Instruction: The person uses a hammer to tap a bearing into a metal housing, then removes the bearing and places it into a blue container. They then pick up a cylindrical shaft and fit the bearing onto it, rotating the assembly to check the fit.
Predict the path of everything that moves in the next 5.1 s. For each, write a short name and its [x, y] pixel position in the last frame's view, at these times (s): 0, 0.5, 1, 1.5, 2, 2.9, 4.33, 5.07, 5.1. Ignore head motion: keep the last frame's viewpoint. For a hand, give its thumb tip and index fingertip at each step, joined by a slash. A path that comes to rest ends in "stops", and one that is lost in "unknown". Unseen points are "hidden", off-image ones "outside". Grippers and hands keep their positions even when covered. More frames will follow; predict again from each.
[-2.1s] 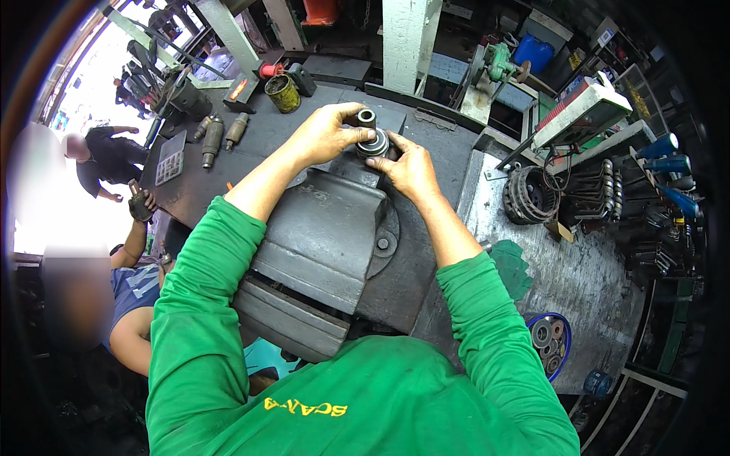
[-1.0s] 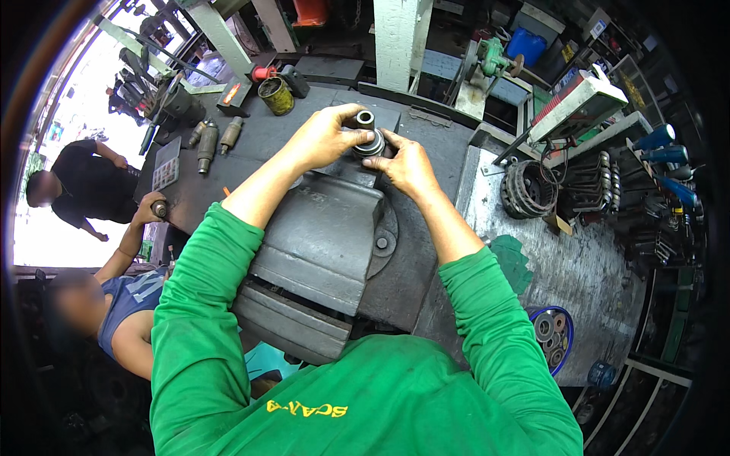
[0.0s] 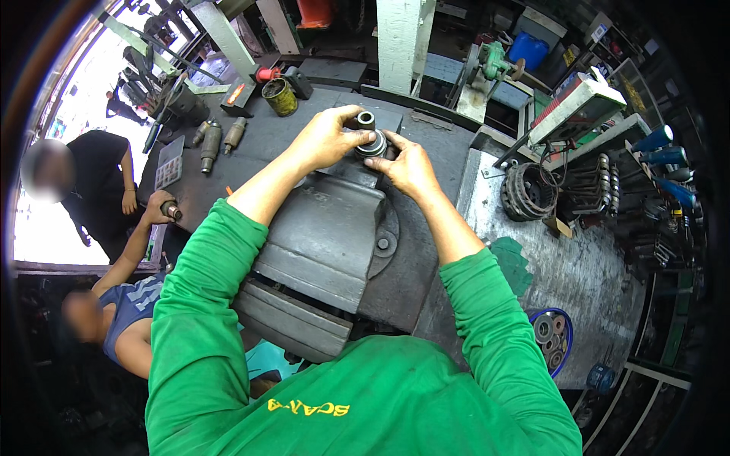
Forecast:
ball-peen hammer: hidden [476, 285] [479, 271] [423, 143] [361, 109] [478, 276] outside [461, 260] [460, 265]
dark cylindrical socket: [365, 121] [367, 120] [369, 120] [373, 120] [371, 124] [357, 103] [373, 121] [339, 103] [347, 110]
left hand: [370, 137]/[367, 124] [372, 137]/[366, 126] [375, 136]/[368, 123] [378, 138]/[372, 121] [377, 141]/[373, 123] [368, 118]/[363, 104] [379, 139]/[374, 127] [352, 116]/[343, 106] [355, 123]/[346, 112]
right hand: [366, 165]/[384, 133] [460, 250]/[477, 242] [483, 289]/[496, 280] [443, 148]/[461, 157] [393, 104]/[420, 112] [479, 280]/[488, 287] outside/[463, 10] [462, 261]/[472, 260] [462, 271]/[471, 269]

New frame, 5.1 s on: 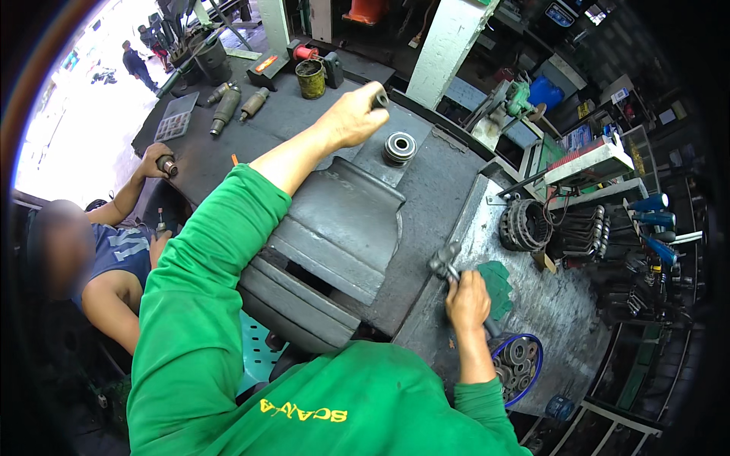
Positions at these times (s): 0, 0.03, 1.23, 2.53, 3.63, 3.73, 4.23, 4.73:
dark cylindrical socket: [379, 100] [384, 109] [361, 128] [359, 130] [383, 148] [385, 146] stops
round metal housing with bearing: [399, 147] [399, 147] [391, 114] [391, 118] [399, 149] stops
left hand: [388, 116]/[381, 104] [389, 124]/[382, 110] [375, 88]/[399, 112] [374, 99]/[401, 119] [382, 164]/[409, 134] [385, 165]/[406, 129] [390, 163]/[385, 128] [391, 165]/[384, 132]
right hand: [453, 276]/[463, 277] [451, 286]/[460, 286] [438, 286]/[453, 278] stops

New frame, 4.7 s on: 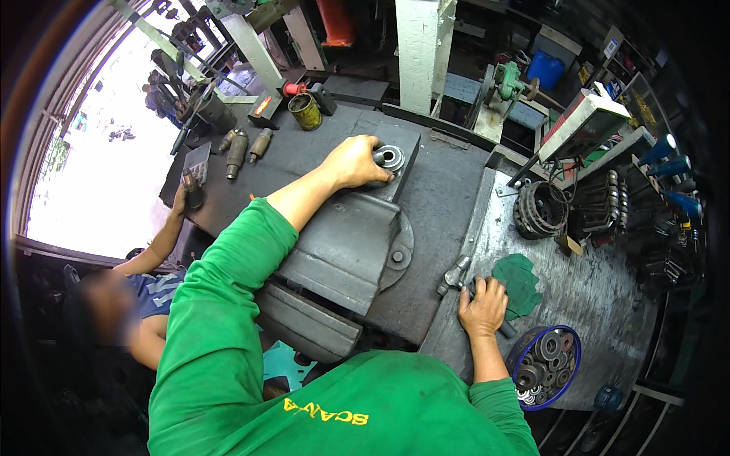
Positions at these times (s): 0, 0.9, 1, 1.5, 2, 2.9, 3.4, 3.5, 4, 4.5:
dark cylindrical socket: [378, 157] [378, 155] [374, 149] [379, 131] [386, 137] [376, 154] [375, 151] [376, 151] [363, 136] [386, 137]
left hand: [388, 179]/[377, 148] [387, 178]/[378, 148] [389, 164]/[378, 134] [384, 136]/[382, 119] [392, 140]/[390, 126] [388, 175]/[379, 146] [391, 169]/[379, 147] [390, 170]/[380, 147] [371, 125]/[369, 130] [391, 145]/[384, 128]

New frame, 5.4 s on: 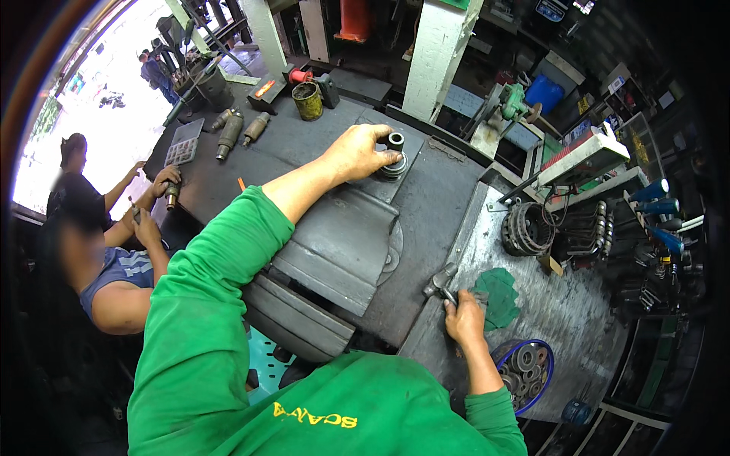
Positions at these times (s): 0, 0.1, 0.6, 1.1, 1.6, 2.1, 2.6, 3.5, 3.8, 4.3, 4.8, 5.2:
ball-peen hammer: [449, 296] [455, 291] [511, 34] [470, 134] [458, 227] [451, 303] stops
dark cylindrical socket: [395, 144] [395, 143] [396, 143] [397, 142] [370, 111] [378, 154] [376, 156] [378, 152] [380, 152] [381, 152] [371, 123] [390, 139]
left hand: [397, 158]/[392, 142] [399, 158]/[394, 144] [399, 158]/[394, 145] [400, 157]/[395, 144] [377, 125]/[369, 117] [387, 184]/[379, 148] [384, 180]/[377, 145] [392, 175]/[371, 147] [392, 178]/[378, 147] [391, 182]/[381, 147] [376, 130]/[374, 131] [398, 149]/[397, 133]
right hand: [446, 303]/[457, 299] [453, 290]/[462, 289] [522, 31]/[497, 61] [468, 130]/[473, 144] [457, 232]/[469, 238] [442, 305]/[455, 296] [440, 303]/[454, 294] [488, 270]/[499, 270] [490, 271]/[501, 271] [490, 271]/[501, 271] [485, 277]/[497, 272] [451, 307]/[462, 300]

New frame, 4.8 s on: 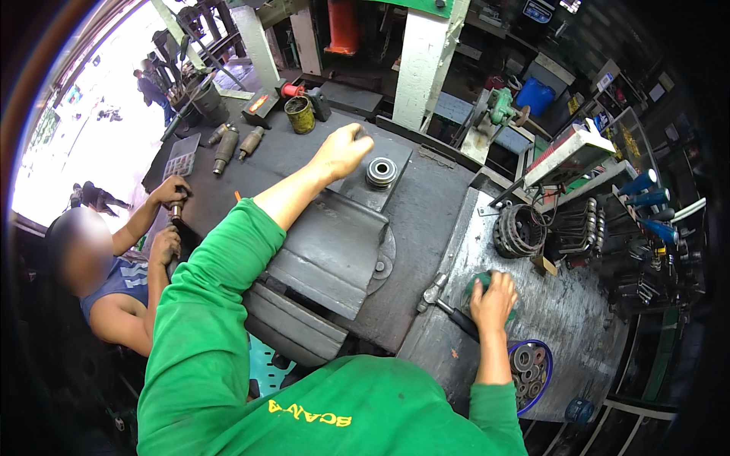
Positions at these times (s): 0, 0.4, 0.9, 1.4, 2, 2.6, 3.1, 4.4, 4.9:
ball-peen hammer: [447, 309] [446, 306] [468, 273] [468, 245] [467, 47] [463, 221] [464, 307] [457, 313] [458, 313]
dark cylindrical socket: [360, 135] [379, 149] [385, 150] [385, 151] [387, 153] [382, 137] [368, 149] [371, 164] [373, 164]
left hand: [365, 141]/[363, 142] [386, 159]/[386, 143] [389, 163]/[389, 146] [390, 165]/[388, 147] [388, 169]/[387, 158] [391, 148]/[390, 138] [374, 167]/[365, 149] [383, 188]/[368, 162] [381, 186]/[367, 162]
right hand: [479, 280]/[491, 275] [446, 311]/[457, 304] [462, 275]/[463, 285] [463, 248]/[466, 249] [470, 44]/[464, 75] [459, 224]/[472, 232] [462, 309]/[472, 313] [454, 317]/[466, 320] [454, 317]/[465, 320]

